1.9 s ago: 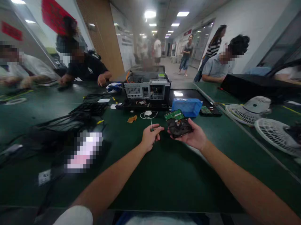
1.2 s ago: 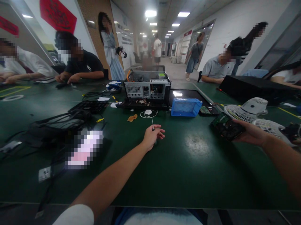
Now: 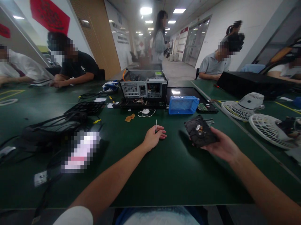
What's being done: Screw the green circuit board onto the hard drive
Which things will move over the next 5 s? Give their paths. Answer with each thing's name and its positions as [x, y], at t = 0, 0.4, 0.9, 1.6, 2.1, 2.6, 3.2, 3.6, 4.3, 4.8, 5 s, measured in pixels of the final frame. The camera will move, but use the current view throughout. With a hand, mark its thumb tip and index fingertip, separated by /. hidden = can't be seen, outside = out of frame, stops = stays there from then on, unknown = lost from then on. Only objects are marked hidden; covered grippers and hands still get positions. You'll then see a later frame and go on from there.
black hard drive: [200, 132] [180, 134] [176, 140] [174, 138] [168, 136] stops
green circuit board: [213, 120] [209, 123] [209, 123] [209, 123] [209, 123] [209, 123] [208, 121] [206, 122] [198, 120] [191, 126] [191, 127]
dark-handled screwdriver: [156, 128] [158, 130] [167, 135] [166, 135] [157, 129] [149, 124] stops
left hand: [162, 130]/[164, 128] [165, 131]/[163, 130] [178, 151]/[166, 131] [173, 153]/[166, 127] [161, 147]/[160, 122] [155, 124]/[155, 125] [156, 126]/[155, 125] stops
right hand: [209, 128]/[200, 128] [186, 131]/[184, 129] [186, 146]/[184, 145] [195, 134]/[197, 135] [198, 126]/[199, 128] [218, 125]/[217, 124] [200, 120]/[210, 116] [199, 121]/[210, 117] [192, 122]/[195, 113] [189, 122]/[194, 115] [189, 121]/[191, 117]

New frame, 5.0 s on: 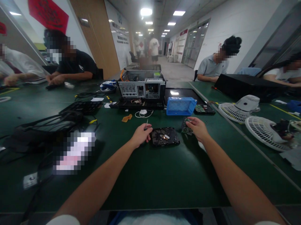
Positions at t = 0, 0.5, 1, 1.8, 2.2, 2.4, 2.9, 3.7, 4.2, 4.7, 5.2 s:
green circuit board: [187, 128] [184, 127] [185, 125] [192, 126] [189, 128] [187, 128] [178, 129] [174, 134] [173, 134] stops
right hand: [186, 122]/[188, 118] [187, 126]/[188, 117] [186, 124]/[189, 119] [189, 120]/[191, 119] [189, 120]/[188, 117] [188, 121]/[189, 121] [181, 128]/[180, 122] [178, 133]/[176, 127] [178, 134]/[175, 128] [176, 134]/[174, 121] [173, 133]/[174, 124]

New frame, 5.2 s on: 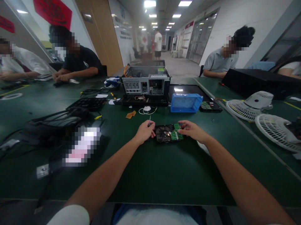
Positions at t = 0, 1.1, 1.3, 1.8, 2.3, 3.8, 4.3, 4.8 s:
right hand: [178, 131]/[178, 122] [174, 132]/[175, 122] [174, 132]/[175, 122] [174, 132]/[175, 123] [178, 125]/[178, 121] [214, 122]/[215, 121] [221, 124]/[220, 122] [215, 125]/[217, 125]

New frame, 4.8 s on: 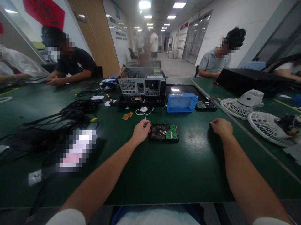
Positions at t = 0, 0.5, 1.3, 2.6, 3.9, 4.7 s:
dark-handled screwdriver: [145, 123] [144, 124] [145, 123] [147, 124] [167, 128] [188, 116]
left hand: [150, 124]/[151, 122] [150, 124]/[151, 122] [151, 123]/[152, 122] [152, 124]/[153, 122] [166, 136]/[173, 128] [173, 148]/[178, 145]
right hand: [211, 123]/[213, 124] [212, 120]/[213, 121] [181, 123]/[183, 123] [177, 123]/[175, 122] [165, 145]/[159, 137] [189, 116]/[192, 112]

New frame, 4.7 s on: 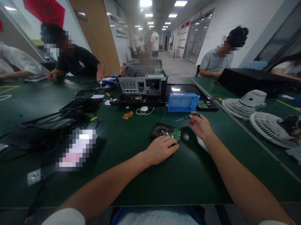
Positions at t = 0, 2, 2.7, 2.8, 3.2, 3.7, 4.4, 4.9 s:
left hand: [174, 149]/[179, 147] [170, 145]/[175, 140] stops

